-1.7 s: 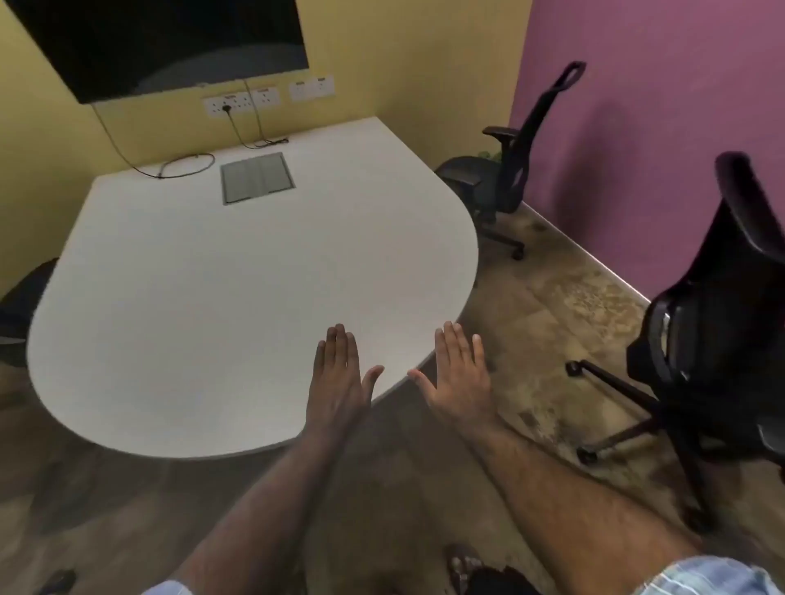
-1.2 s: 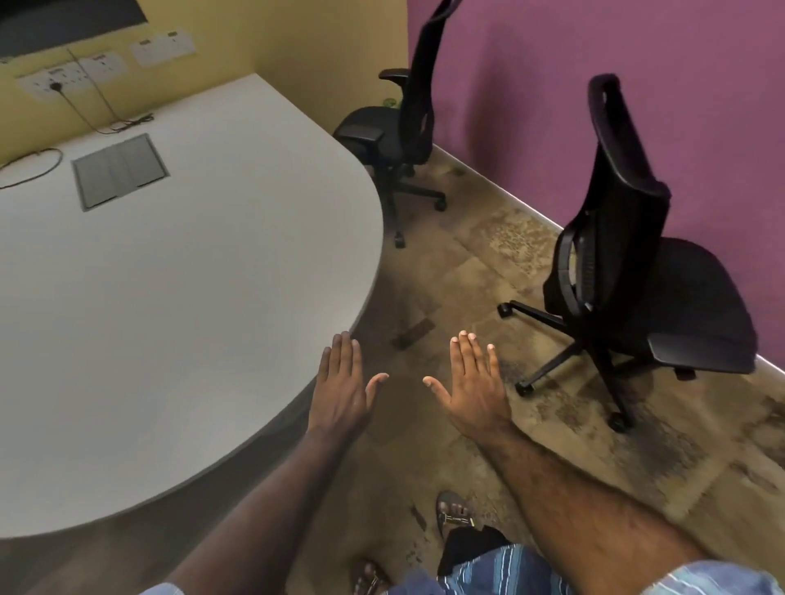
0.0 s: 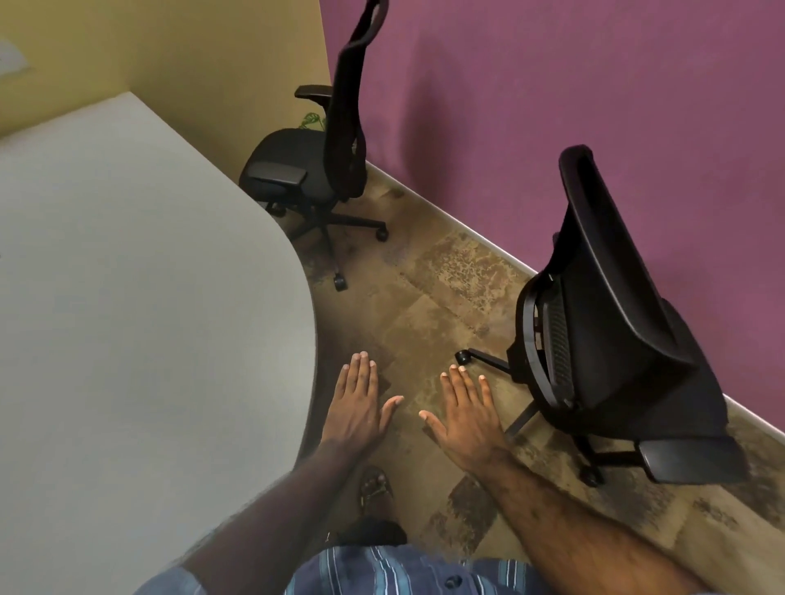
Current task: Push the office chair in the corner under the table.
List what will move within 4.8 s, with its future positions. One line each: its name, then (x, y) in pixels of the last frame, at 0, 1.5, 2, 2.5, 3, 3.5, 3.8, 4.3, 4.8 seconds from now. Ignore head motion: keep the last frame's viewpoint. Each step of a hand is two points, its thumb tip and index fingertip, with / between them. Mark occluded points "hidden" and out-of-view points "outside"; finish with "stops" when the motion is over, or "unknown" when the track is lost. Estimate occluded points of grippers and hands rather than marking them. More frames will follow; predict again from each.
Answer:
black mesh-back office chair: (321, 166) (321, 166) (321, 166) (321, 166) (321, 166) (313, 151) stops
left hand: (398, 394)/(371, 358) (408, 146)/(390, 134) (409, 98)/(395, 91) (416, 29)/(401, 25) (385, 15)/(359, 14) (376, 11)/(351, 24) (376, 10)/(357, 39) (377, 29)/(342, 29) (359, 30)/(328, 33)
right hand: (423, 410)/(448, 373) (407, 178)/(422, 171) (408, 125)/(423, 130) (414, 66)/(429, 65) (380, 2)/outside (357, 13)/(353, 16) (354, 12)/(353, 23) (341, 10)/(347, 24) (328, 14)/(335, 25)

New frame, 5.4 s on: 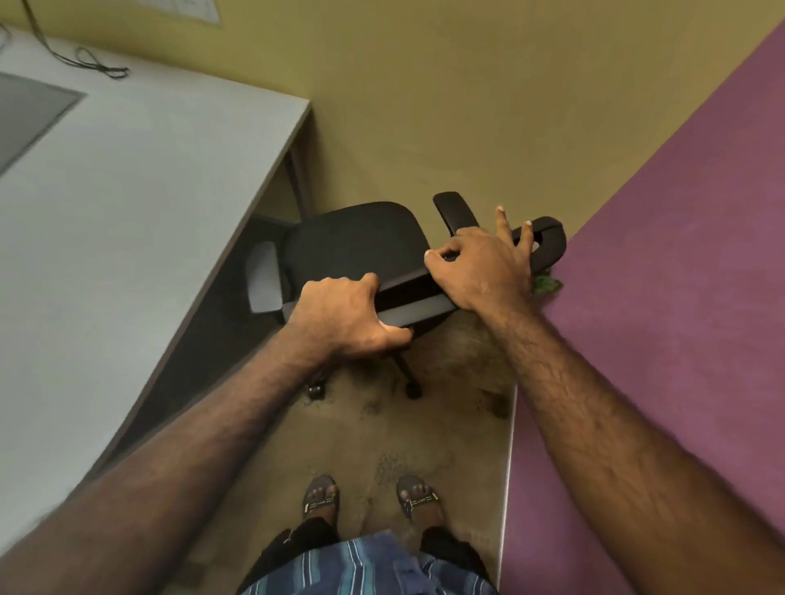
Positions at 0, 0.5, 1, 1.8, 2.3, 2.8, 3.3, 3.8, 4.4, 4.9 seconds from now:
black mesh-back office chair: (386, 288) (367, 282) (332, 298) (325, 281) (314, 251) (309, 223) (303, 202) (294, 189) (296, 172) (308, 158)
left hand: (413, 327)/(367, 296) (411, 319)/(357, 292) (399, 323)/(330, 305) (355, 241)/(311, 243) (319, 187)/(283, 199) (297, 146)/(271, 178) (266, 140)/(251, 167) (257, 128)/(245, 156) (237, 121)/(252, 159) (262, 140)/(241, 157)
right hand: (427, 255)/(440, 268) (407, 247)/(418, 248) (365, 245)/(376, 251) (334, 186)/(356, 198) (308, 146)/(326, 164) (292, 113)/(305, 132) (278, 103)/(291, 119) (264, 88)/(278, 108) (259, 79)/(274, 100) (262, 77)/(276, 99)

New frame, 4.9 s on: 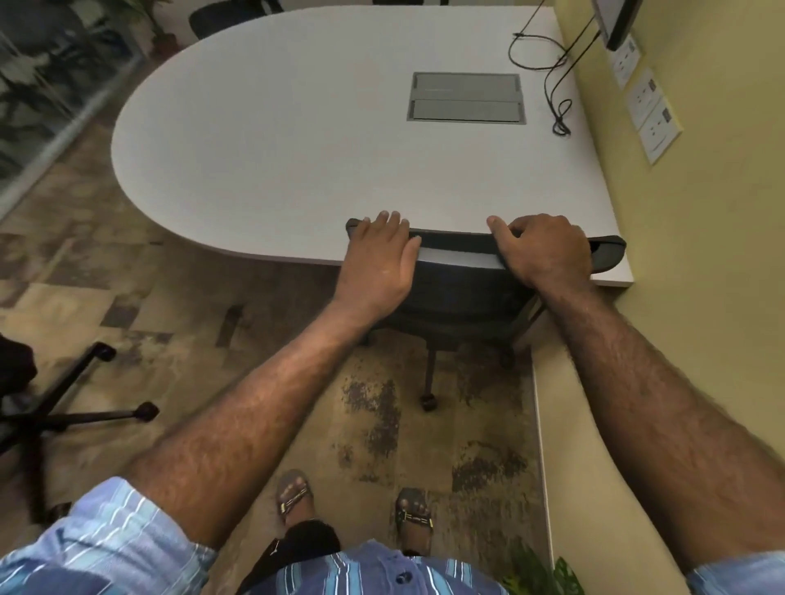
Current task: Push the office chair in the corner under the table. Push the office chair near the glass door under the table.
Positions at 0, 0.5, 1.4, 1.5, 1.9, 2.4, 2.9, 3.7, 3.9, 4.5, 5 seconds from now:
black mesh-back office chair: (460, 292) (424, 303) (257, 301) stops
left hand: (409, 239)/(401, 232) (376, 293)/(357, 241) (75, 294)/(44, 270) (49, 301)/(17, 279) outside outside outside outside outside outside outside
right hand: (496, 213)/(510, 237) (407, 222)/(431, 237) (102, 249)/(167, 242) (73, 254)/(140, 246) (1, 251)/(71, 240) outside/(17, 191) outside outside outside outside outside

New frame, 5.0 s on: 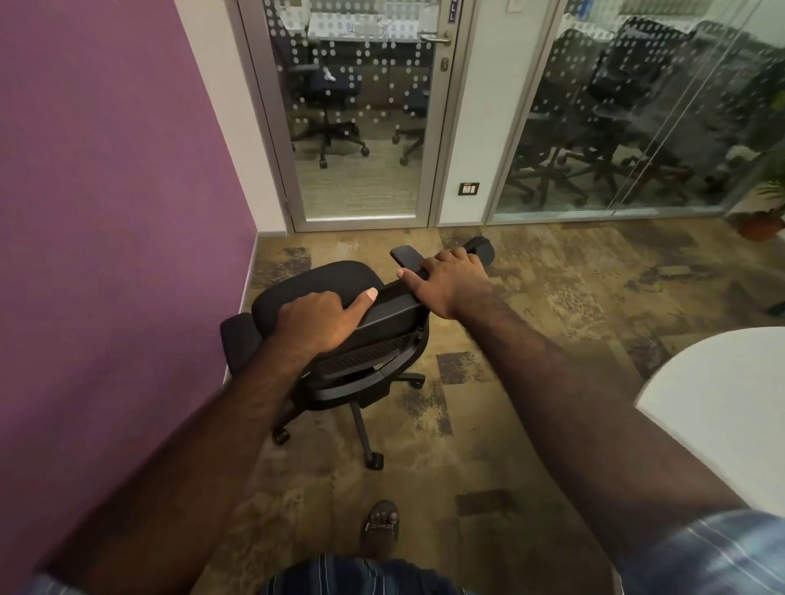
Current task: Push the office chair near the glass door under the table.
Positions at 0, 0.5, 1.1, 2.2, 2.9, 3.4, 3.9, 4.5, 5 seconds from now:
black mesh-back office chair: (356, 337) (359, 361) (375, 389) (412, 460) (452, 544) outside outside outside outside
left hand: (375, 291)/(337, 322) (353, 346)/(308, 370) (322, 398)/(298, 396) (300, 492)/(301, 457) outside/(358, 555) outside outside outside outside
right hand: (400, 268)/(429, 271) (404, 334)/(437, 330) (389, 380)/(424, 395) (374, 548)/outside outside outside outside outside outside

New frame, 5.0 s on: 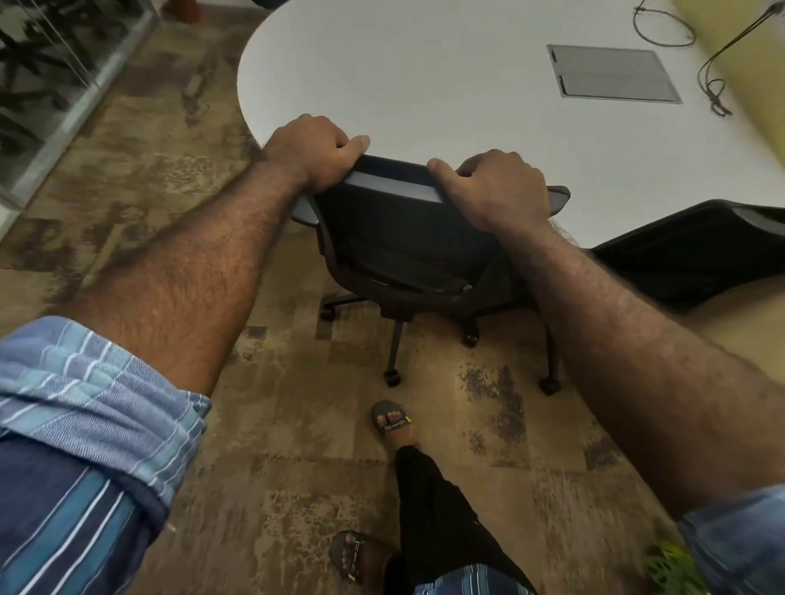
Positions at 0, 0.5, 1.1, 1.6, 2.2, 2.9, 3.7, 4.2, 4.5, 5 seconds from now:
black mesh-back office chair: (411, 243) (390, 236) (383, 249) (398, 260) (386, 273) (335, 302) (356, 291) (377, 276) (386, 259) (375, 264)
left hand: (366, 136)/(338, 169) (332, 106)/(305, 140) (321, 102)/(295, 136) (355, 131)/(328, 160) (312, 159)/(286, 187) (206, 216)/(191, 244) (278, 245)/(234, 276) (311, 157)/(293, 190) (332, 131)/(294, 173) (303, 112)/(269, 158)
right hand: (437, 154)/(460, 193) (390, 133)/(426, 179) (378, 135)/(409, 182) (391, 143)/(420, 175) (338, 171)/(382, 199) (248, 222)/(302, 240) (360, 211)/(391, 247) (372, 175)/(403, 205) (389, 137)/(420, 176) (365, 145)/(399, 181)

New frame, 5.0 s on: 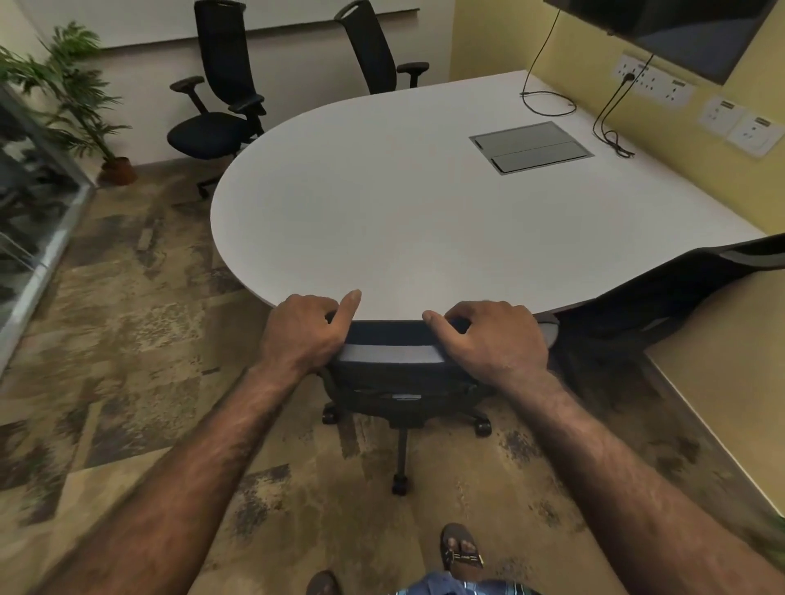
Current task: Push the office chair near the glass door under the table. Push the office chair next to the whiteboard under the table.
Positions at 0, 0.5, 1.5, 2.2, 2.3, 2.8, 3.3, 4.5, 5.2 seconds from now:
black mesh-back office chair: (405, 374) (400, 375) (439, 357) (431, 355) (426, 357) (417, 361) (417, 361) hidden hidden
left hand: (355, 293)/(327, 339) (346, 285)/(323, 326) (389, 270)/(376, 303) (359, 291)/(353, 298) (338, 294)/(334, 303) (240, 304)/(237, 296) (140, 325)/(150, 324) (95, 208)/(94, 213) (75, 167)/(71, 165)
right hand: (426, 308)/(448, 319) (428, 293)/(447, 308) (477, 268)/(490, 287) (473, 284)/(483, 292) (458, 289)/(469, 293) (332, 305)/(357, 284) (237, 312)/(273, 300) (142, 190)/(186, 193) (106, 148)/(146, 155)

